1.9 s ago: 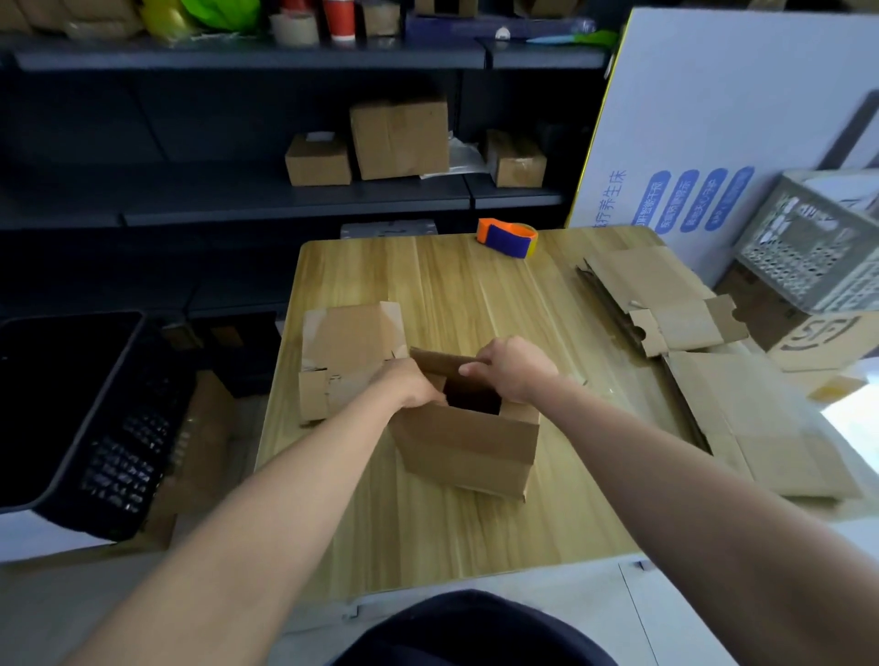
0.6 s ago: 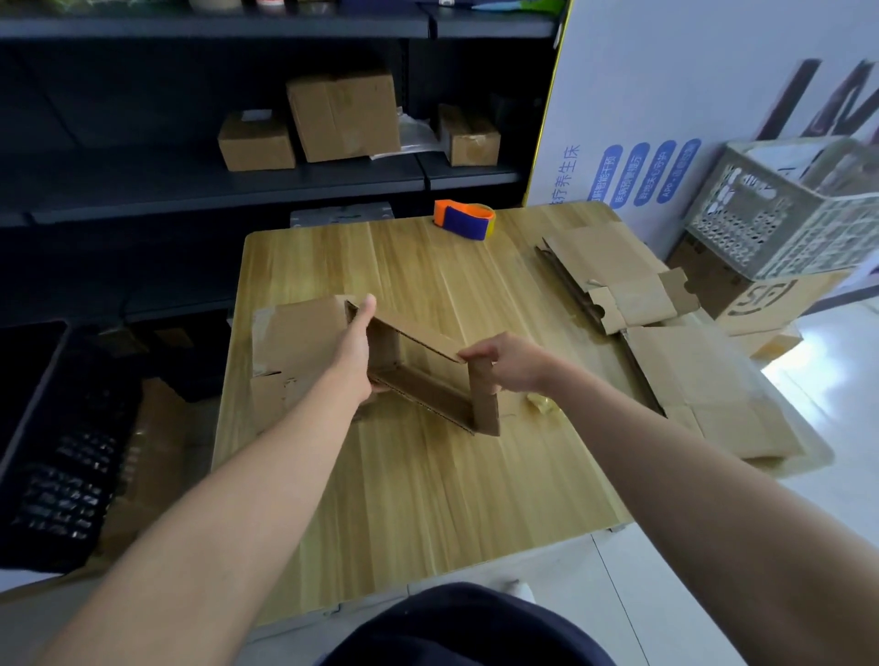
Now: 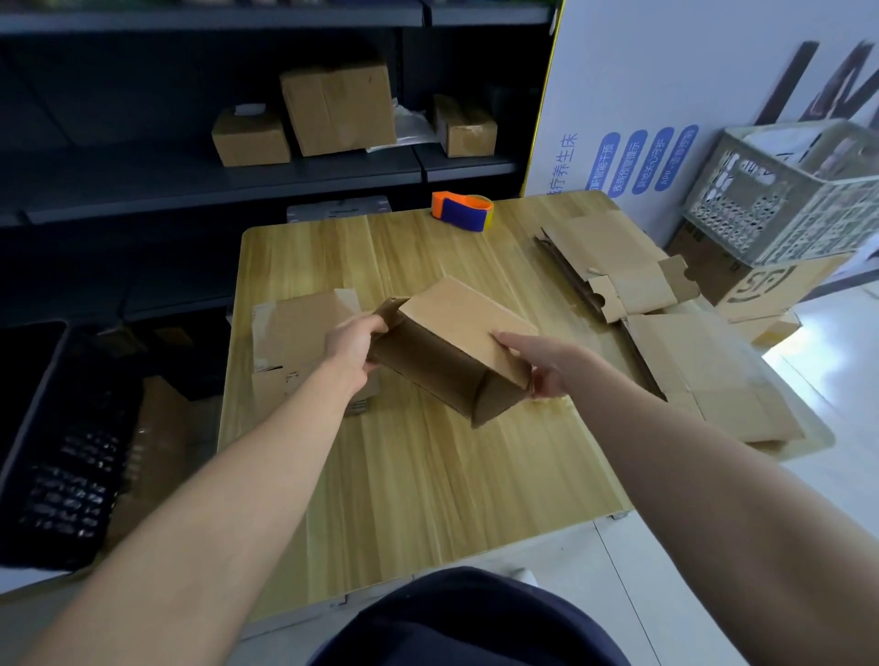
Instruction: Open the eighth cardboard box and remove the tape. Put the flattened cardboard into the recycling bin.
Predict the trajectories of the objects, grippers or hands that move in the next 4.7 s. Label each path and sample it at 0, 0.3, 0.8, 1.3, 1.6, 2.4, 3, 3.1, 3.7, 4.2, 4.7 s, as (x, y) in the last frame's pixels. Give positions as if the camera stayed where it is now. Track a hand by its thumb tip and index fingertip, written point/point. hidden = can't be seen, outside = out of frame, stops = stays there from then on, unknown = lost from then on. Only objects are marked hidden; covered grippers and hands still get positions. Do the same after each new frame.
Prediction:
brown cardboard box: (450, 349) (463, 358) (455, 410) (447, 447) (451, 444) (684, 358) (717, 381) (720, 383) (695, 289) (580, 283) (569, 294)
flattened cardboard with notched flaps: (618, 262) (618, 262) (618, 262) (618, 262) (618, 262) (618, 262) (618, 262) (618, 262) (618, 262) (640, 263) (625, 264)
left hand: (388, 330)/(389, 316) (392, 358)/(381, 354) (436, 376)/(393, 363) (417, 451)/(383, 443) (421, 457)/(374, 420) (659, 358)/(620, 349) (701, 382)/(660, 382) (704, 382)/(671, 386) (684, 287)/(649, 285) (576, 270)/(538, 279) (558, 291)/(539, 304)
right hand: (490, 339)/(505, 360) (498, 381)/(517, 378) (511, 381)/(521, 361) (483, 448)/(512, 433) (480, 455)/(517, 423) (726, 360)/(737, 365) (762, 379)/(759, 378) (753, 379)/(753, 382) (724, 280)/(725, 290) (648, 249)/(654, 249) (631, 246)/(635, 257)

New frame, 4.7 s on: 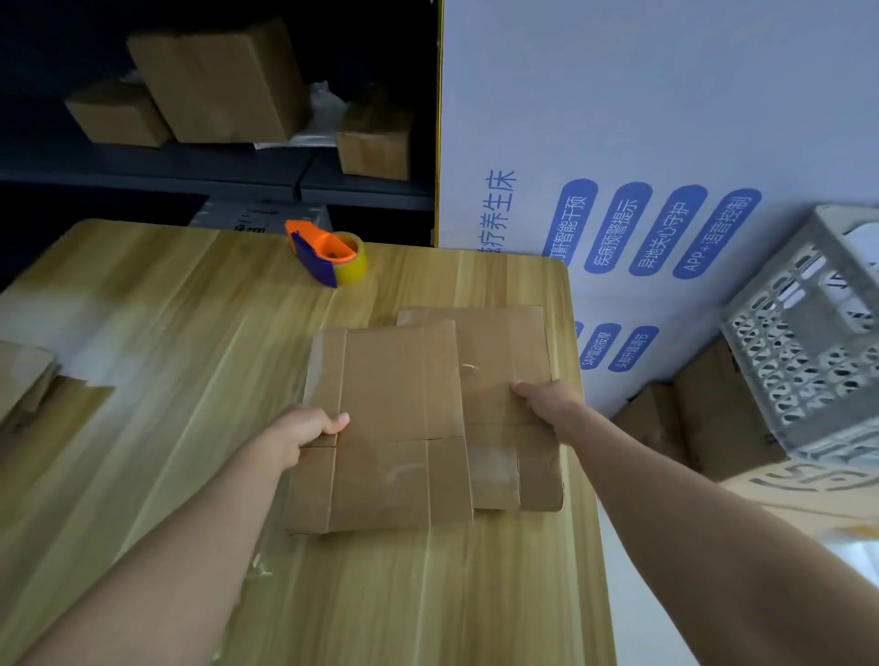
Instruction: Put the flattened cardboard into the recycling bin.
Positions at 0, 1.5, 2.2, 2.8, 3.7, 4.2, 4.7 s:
brown cardboard box: (385, 426) outside outside outside outside outside outside
flattened cardboard with notched flaps: (497, 405) outside outside outside hidden hidden hidden
left hand: (350, 423)/(331, 427) outside outside outside outside outside outside
right hand: (511, 380)/(528, 395) outside outside outside outside outside outside

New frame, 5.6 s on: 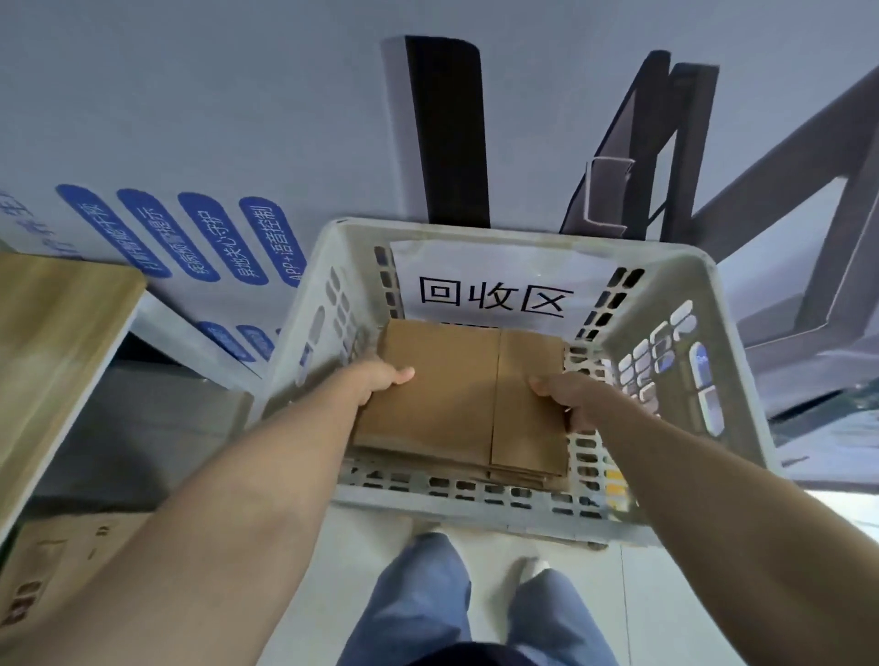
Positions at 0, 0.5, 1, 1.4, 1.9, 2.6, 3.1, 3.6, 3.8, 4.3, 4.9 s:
left hand: (421, 369)/(383, 366) (426, 375)/(401, 373) (425, 366)/(397, 365) (413, 338)/(405, 327) (302, 196)/(285, 137) unknown
right hand: (523, 381)/(536, 392) (520, 381)/(539, 385) (531, 375)/(536, 382) (554, 350)/(551, 349) (407, 176)/(402, 110) unknown

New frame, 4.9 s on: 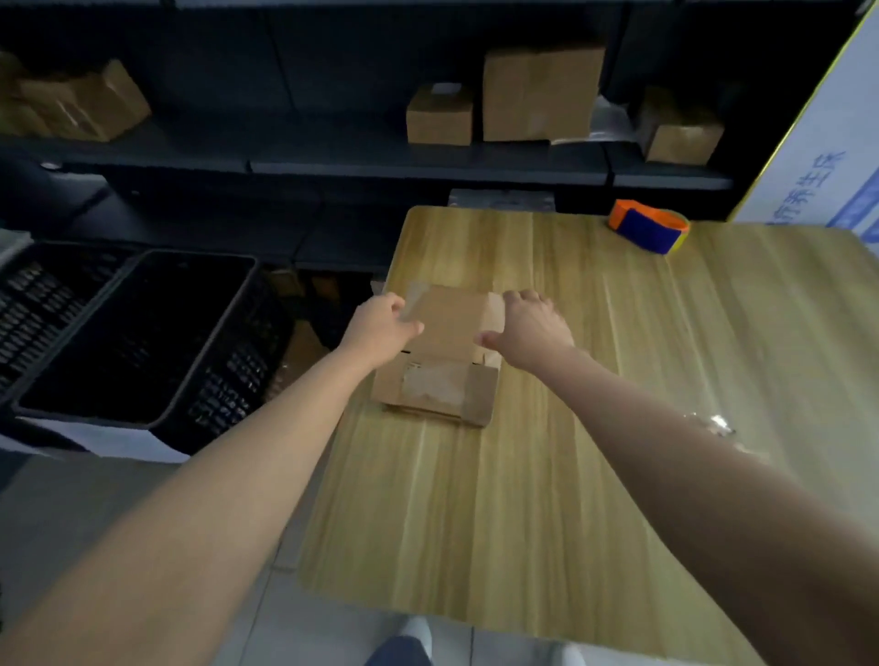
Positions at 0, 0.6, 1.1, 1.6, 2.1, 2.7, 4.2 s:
small flattened cardboard with tape patches: (445, 352) (440, 350) (425, 353) (453, 306) outside outside outside
small flattened brown cardboard: hidden hidden (486, 375) (553, 322) outside outside outside
left hand: (423, 323)/(401, 299) (418, 340)/(401, 349) (394, 350)/(377, 348) (417, 306)/(411, 304) (841, 270)/(829, 268) outside outside
right hand: (477, 334)/(510, 299) (468, 343)/(482, 365) (492, 338)/(491, 359) (588, 301)/(592, 312) outside outside outside

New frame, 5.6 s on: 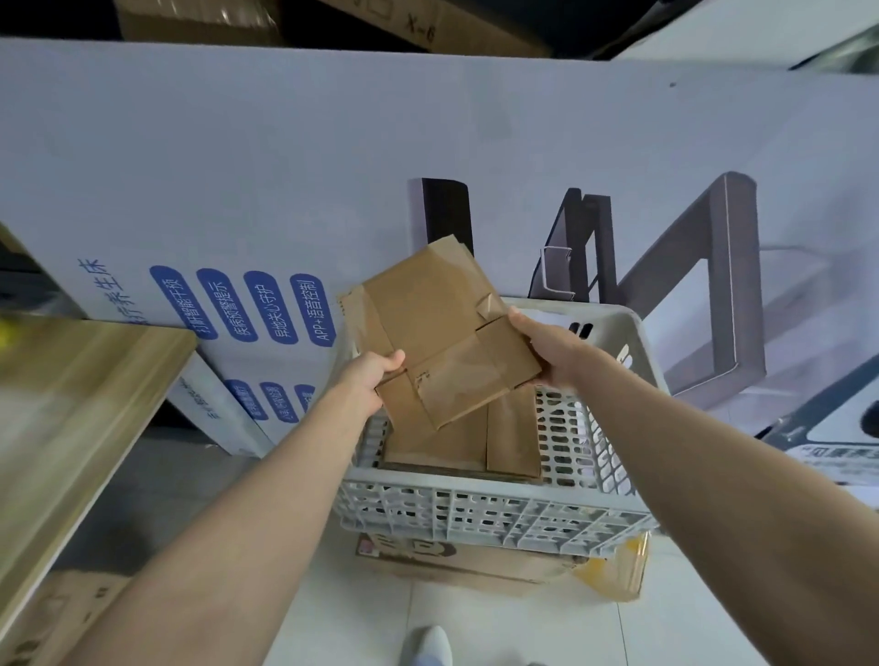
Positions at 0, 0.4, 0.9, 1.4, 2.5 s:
small flattened cardboard with tape patches: (439, 334) (441, 336) (479, 373) (470, 400) (466, 409)
left hand: (408, 359)/(401, 357) (410, 358)/(401, 360) (427, 367)/(361, 352) (445, 391)/(417, 399) (435, 398)/(405, 379)
right hand: (503, 312)/(499, 338) (497, 306)/(489, 338) (533, 351)/(533, 339) (510, 393)/(521, 394) (512, 408)/(531, 410)

